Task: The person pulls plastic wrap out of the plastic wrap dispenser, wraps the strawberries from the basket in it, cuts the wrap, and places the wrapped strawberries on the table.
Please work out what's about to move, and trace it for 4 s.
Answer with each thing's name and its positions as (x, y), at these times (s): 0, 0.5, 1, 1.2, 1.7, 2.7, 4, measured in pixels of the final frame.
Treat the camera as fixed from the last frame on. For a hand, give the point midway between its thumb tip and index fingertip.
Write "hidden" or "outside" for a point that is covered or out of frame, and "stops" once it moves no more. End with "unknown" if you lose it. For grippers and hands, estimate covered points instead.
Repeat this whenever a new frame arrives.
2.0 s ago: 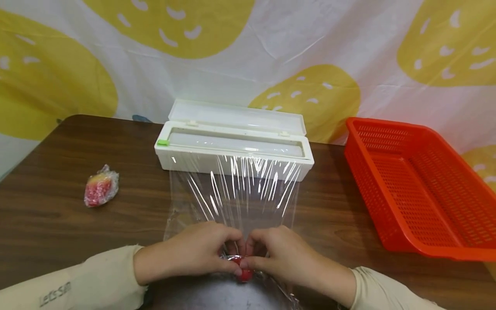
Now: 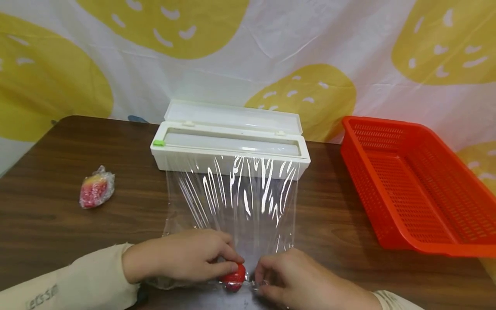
red strawberry: (233, 276) (235, 270) (235, 267) (233, 267) (236, 254) (241, 240) (244, 218)
clear plastic wrap sheet: (232, 216) (230, 216) (231, 212) (231, 210) (233, 204) (232, 196) (235, 187)
left hand: (238, 261) (238, 262) (237, 255) (234, 247) (233, 233) (235, 240) (242, 212)
right hand: (253, 279) (254, 246) (239, 249) (230, 259) (236, 246) (239, 234) (245, 209)

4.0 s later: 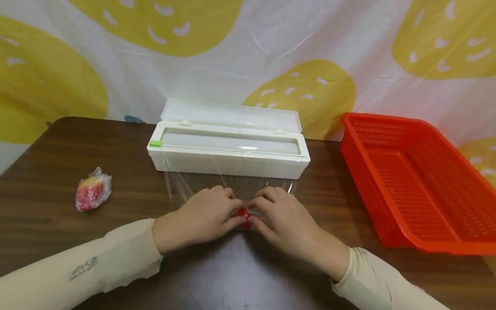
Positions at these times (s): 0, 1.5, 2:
red strawberry: (243, 218) (243, 199) (243, 200)
left hand: (241, 212) (241, 197) unknown
right hand: (244, 209) (245, 199) unknown

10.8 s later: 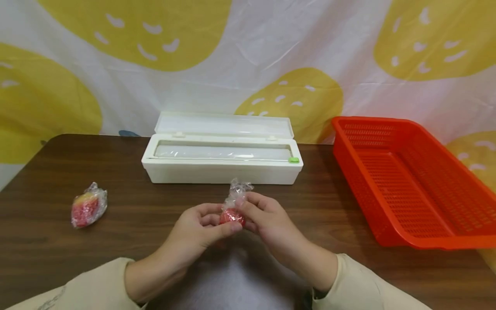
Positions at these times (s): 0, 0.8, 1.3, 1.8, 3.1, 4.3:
red strawberry: (232, 220) (229, 233) (229, 233) (223, 234) (130, 191) hidden
clear plastic wrap sheet: (235, 208) (229, 230) (229, 231) (223, 232) (130, 191) hidden
left hand: (234, 211) (231, 221) (229, 217) (226, 224) (140, 190) unknown
right hand: (230, 197) (220, 228) (220, 228) (217, 225) (234, 218) unknown

